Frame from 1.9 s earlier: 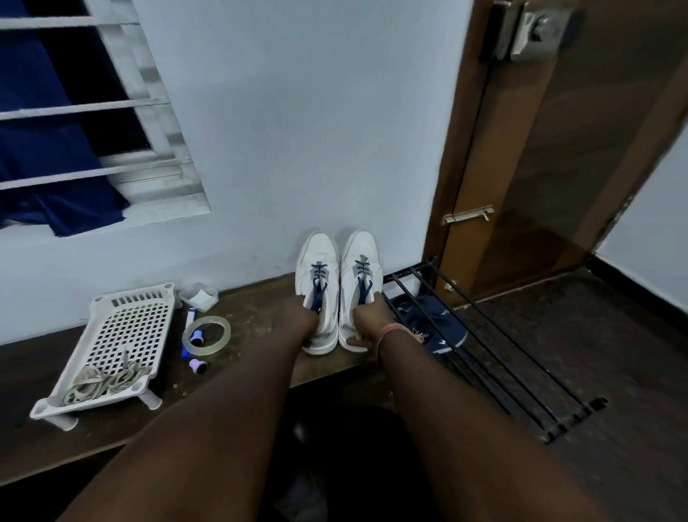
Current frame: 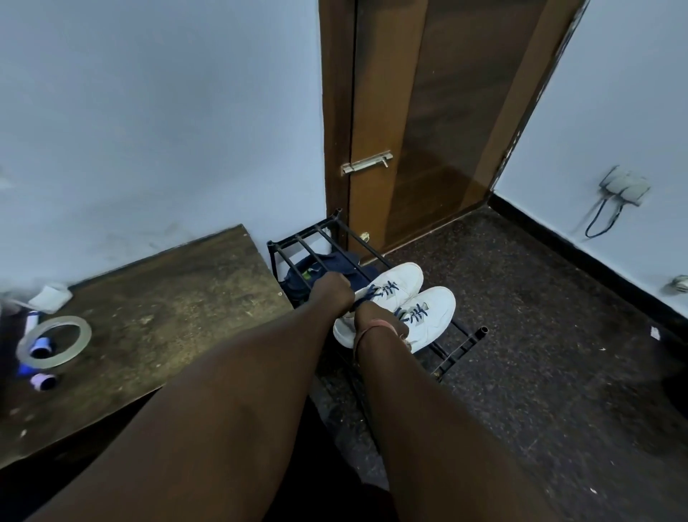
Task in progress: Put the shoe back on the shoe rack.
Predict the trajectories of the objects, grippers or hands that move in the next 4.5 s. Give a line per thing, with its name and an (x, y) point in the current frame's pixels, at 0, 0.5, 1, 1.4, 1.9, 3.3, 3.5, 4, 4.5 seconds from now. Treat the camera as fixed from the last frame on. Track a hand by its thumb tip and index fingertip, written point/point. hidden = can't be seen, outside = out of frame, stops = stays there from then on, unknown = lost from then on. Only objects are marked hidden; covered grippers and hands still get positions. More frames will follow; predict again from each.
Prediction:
roll of clear tape: (54, 342) (54, 342) (54, 342) (54, 342) (51, 320) outside outside stops
small white box: (48, 298) (48, 298) (48, 298) (48, 298) (48, 298) (48, 298) (39, 290) (10, 286) outside
left hand: (342, 291)/(346, 297) (203, 288)/(209, 294) outside (12, 348)/(17, 357) (18, 331)/(14, 339) outside outside outside outside

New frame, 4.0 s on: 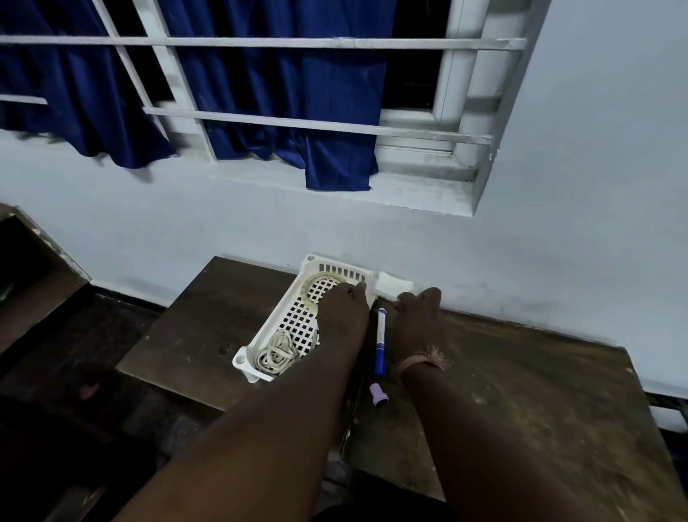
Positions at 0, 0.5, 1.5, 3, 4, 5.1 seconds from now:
small white box: (393, 286) (304, 308) (299, 321) hidden (293, 313) (293, 313)
blue and white marker: (381, 341) (381, 341) (381, 341) (331, 302) (340, 314) hidden
small blue cap: (399, 352) (399, 352) (399, 352) (364, 277) (357, 292) (357, 292)
small purple cap: (378, 394) (378, 394) (378, 394) (378, 394) (378, 394) (383, 352)
left hand: (357, 282)/(359, 301) (280, 301)/(276, 313) (274, 299)/(270, 310) (329, 323)/(318, 327) (328, 324)/(322, 328) (332, 343)/(332, 341)
right hand: (399, 309)/(401, 313) (323, 326)/(317, 320) (309, 323)/(315, 315) (364, 281)/(363, 278) (375, 286)/(375, 282) (364, 376)/(366, 376)

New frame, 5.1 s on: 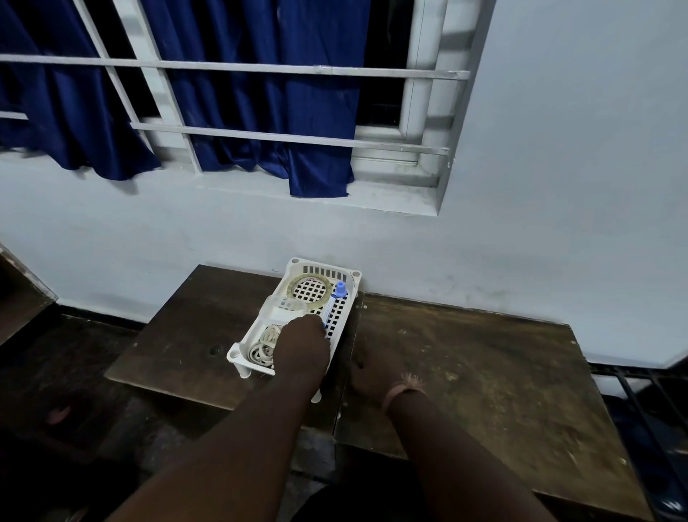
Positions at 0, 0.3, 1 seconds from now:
small purple cap: (367, 339) (368, 329) (339, 299)
left hand: (321, 333)/(321, 332) (327, 325)/(329, 323) (316, 303)/(322, 299)
right hand: (351, 362)/(352, 363) (366, 332)/(366, 340) (340, 303)/(340, 300)

